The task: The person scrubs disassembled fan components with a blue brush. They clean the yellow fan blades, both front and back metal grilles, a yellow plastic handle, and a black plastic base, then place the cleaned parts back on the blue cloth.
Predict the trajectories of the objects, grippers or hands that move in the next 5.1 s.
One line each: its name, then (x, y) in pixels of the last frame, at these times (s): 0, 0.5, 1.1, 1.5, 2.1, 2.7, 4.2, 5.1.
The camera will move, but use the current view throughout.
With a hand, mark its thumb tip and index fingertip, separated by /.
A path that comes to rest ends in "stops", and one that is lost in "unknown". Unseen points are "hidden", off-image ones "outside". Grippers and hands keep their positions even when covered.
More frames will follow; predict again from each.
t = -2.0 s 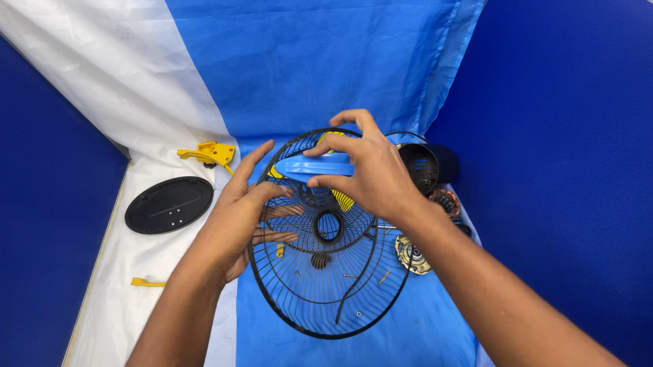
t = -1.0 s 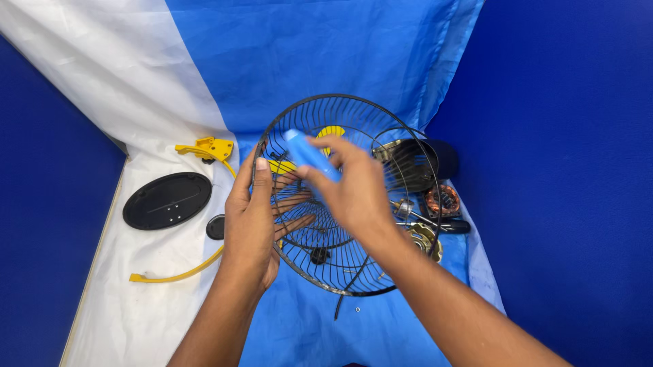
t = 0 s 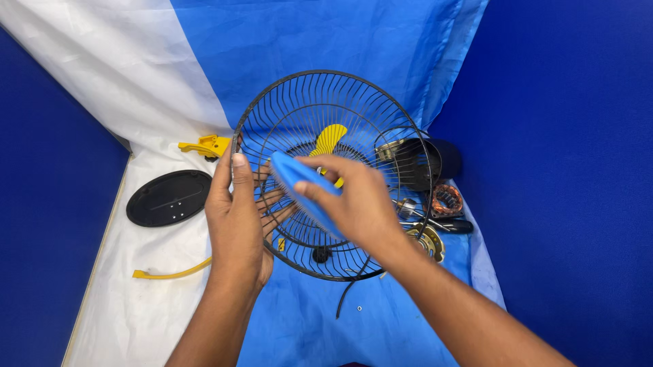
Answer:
blue scrub brush: (308, 196) (287, 218) (310, 143) (344, 124) (350, 131) (393, 136) (339, 202) (361, 172)
black wire fan grille with ring hub: (331, 174) (319, 170) (346, 208) (345, 201) (338, 210) (268, 157) (325, 218) (279, 191)
left hand: (234, 150)/(252, 132) (218, 144)/(225, 125) (267, 147)/(268, 123) (255, 153)/(267, 136) (260, 160)/(263, 140) (161, 152)/(162, 131) (245, 178)/(249, 165) (190, 162)/(196, 146)
right hand: (301, 190)/(305, 162) (273, 213)/(269, 187) (326, 168)/(315, 147) (346, 139)/(355, 124) (353, 149)/(363, 139) (378, 152)/(395, 127) (333, 205)/(328, 175) (369, 200)/(361, 155)

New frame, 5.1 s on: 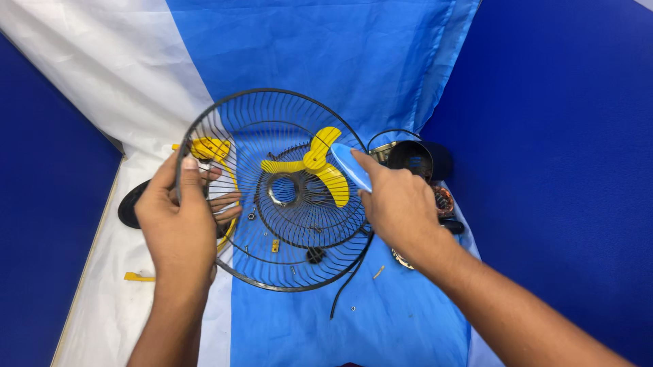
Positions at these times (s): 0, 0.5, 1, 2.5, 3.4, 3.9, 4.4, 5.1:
blue scrub brush: (357, 171) (345, 172) (373, 163) (362, 185) (362, 170) (283, 235) (326, 163) (396, 97)
black wire fan grille with ring hub: (278, 190) (248, 151) (295, 184) (283, 198) (281, 158) (306, 150) (287, 191) (344, 224)
left hand: (191, 160)/(196, 145) (150, 165)/(139, 139) (171, 161)/(201, 158) (215, 167)/(214, 124) (196, 147)/(193, 116) (219, 138)/(216, 119) (232, 169)/(201, 147) (313, 184)/(322, 176)
right hand: (366, 199)/(358, 155) (342, 171)/(352, 161) (365, 180)/(378, 156) (355, 204)/(366, 191) (354, 183)/(367, 170) (262, 222)/(274, 234) (317, 204)/(343, 183) (402, 103)/(401, 113)

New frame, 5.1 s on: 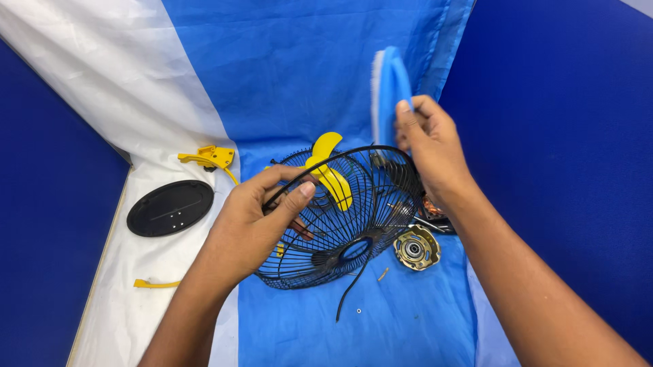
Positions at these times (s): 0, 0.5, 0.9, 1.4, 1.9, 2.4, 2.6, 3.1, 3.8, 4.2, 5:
blue scrub brush: (389, 100) (350, 173) (323, 186) (342, 196) (356, 192) (357, 213) (353, 214) (393, 175) (382, 191) (374, 193) (356, 210)
black wire fan grille with ring hub: (342, 224) (304, 248) (297, 260) (303, 249) (294, 240) (266, 243) (273, 249) (319, 223) (305, 230) (303, 230) (273, 250)
left hand: (310, 186)/(319, 178) (293, 197)/(300, 193) (316, 227)/(293, 179) (320, 242)/(296, 194) (293, 241)/(272, 200) (241, 259)/(240, 193) (282, 249)/(261, 194) (310, 239)/(279, 214) (306, 240)/(283, 182) (323, 237)/(319, 170) (247, 265)/(243, 192)
right hand: (394, 105)/(394, 116) (342, 179)/(364, 137) (325, 193)/(333, 158) (341, 195)/(348, 164) (347, 195)/(354, 168) (351, 193)/(348, 211) (345, 196)/(349, 217) (380, 157)/(375, 177) (357, 168)/(370, 140) (360, 181)/(372, 150) (340, 194)/(347, 165)

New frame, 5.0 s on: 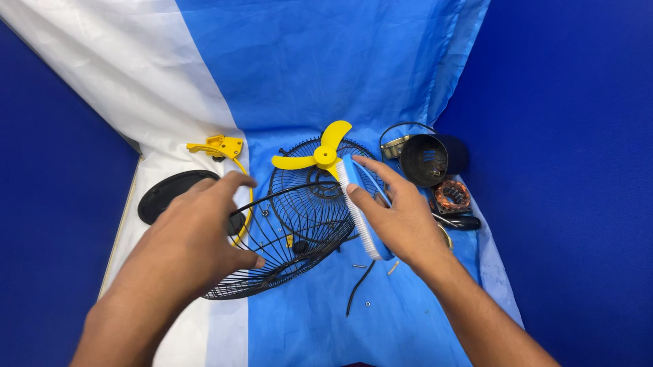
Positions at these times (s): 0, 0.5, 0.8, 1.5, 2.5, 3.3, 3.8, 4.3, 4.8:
blue scrub brush: (366, 207) (387, 186) (327, 193) (384, 204) (332, 188) (412, 199) (365, 196) (361, 168) (338, 166)
black wire fan grille with ring hub: (281, 247) (314, 220) (295, 254) (319, 237) (317, 259) (328, 235) (313, 230) (332, 237) (330, 236)
left hand: (255, 263)/(250, 187) (335, 234)/(292, 191) (319, 241)/(293, 185) (307, 265)/(289, 216) (339, 227)/(318, 191) (315, 255)/(296, 199) (268, 208)/(274, 212) (256, 198)/(283, 200) (249, 185)/(279, 193)
right hand: (350, 190)/(357, 159) (380, 179)/(388, 144) (326, 204)/(332, 162) (380, 207)/(386, 173) (313, 197)/(318, 142) (394, 180)/(402, 152) (356, 172)/(365, 147) (337, 164)/(347, 132) (318, 169)/(317, 136)

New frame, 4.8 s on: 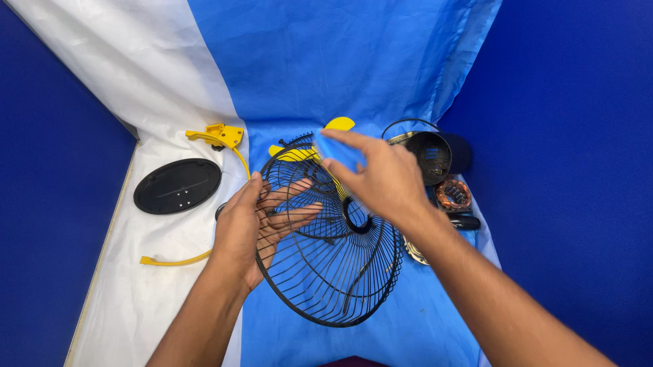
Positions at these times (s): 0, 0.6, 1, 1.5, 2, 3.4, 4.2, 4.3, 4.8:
blue scrub brush: (343, 161) (300, 228) (372, 183) (429, 168) (358, 208) (356, 135) (405, 160) (408, 168) (354, 144)
black wire fan grille with ring hub: (332, 232) (313, 198) (315, 201) (328, 209) (298, 213) (331, 222) (328, 225) (317, 208) (315, 203)
left hand: (251, 177)/(281, 186) (225, 184)/(260, 179) (220, 196)/(253, 182) (223, 204)/(259, 190) (188, 197)/(227, 189) (253, 168)/(283, 174) (234, 186)/(260, 203) (222, 177)/(251, 190) (223, 176)/(253, 178)
right hand: (323, 163)/(323, 129) (297, 240)/(290, 197) (352, 187)/(358, 150) (404, 161)/(412, 127) (340, 224)/(339, 177) (331, 124)/(341, 93) (394, 135)/(409, 115) (396, 141)/(407, 122) (339, 137)/(354, 103)

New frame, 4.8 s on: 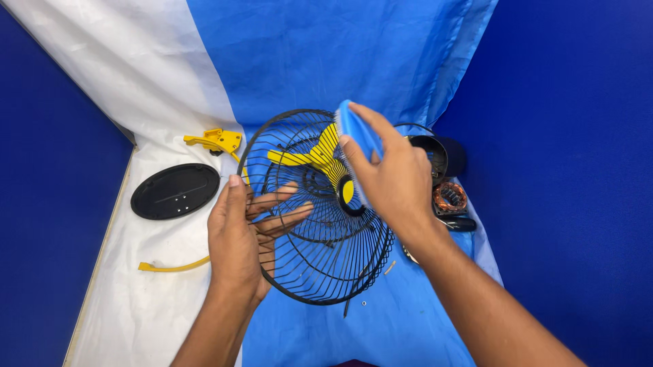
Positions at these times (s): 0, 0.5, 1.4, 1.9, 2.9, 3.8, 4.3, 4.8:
blue scrub brush: (357, 148) (359, 210) (295, 216) (394, 163) (275, 204) (326, 212) (284, 219) (343, 169)
black wire fan grille with ring hub: (318, 206) (276, 165) (303, 179) (302, 194) (325, 202) (304, 203) (319, 215) (340, 226)
left hand: (229, 179)/(257, 181) (183, 161)/(219, 153) (198, 157)/(240, 160) (187, 166)/(220, 172) (240, 162)/(273, 163) (211, 160)/(244, 170) (246, 160)/(281, 170) (256, 167)/(286, 177)
right hand: (342, 141)/(356, 109) (355, 175)/(369, 162) (280, 234)/(274, 182) (373, 159)/(373, 118) (257, 218)/(246, 162) (316, 233)/(311, 181) (274, 240)/(267, 184) (327, 182)/(335, 142)

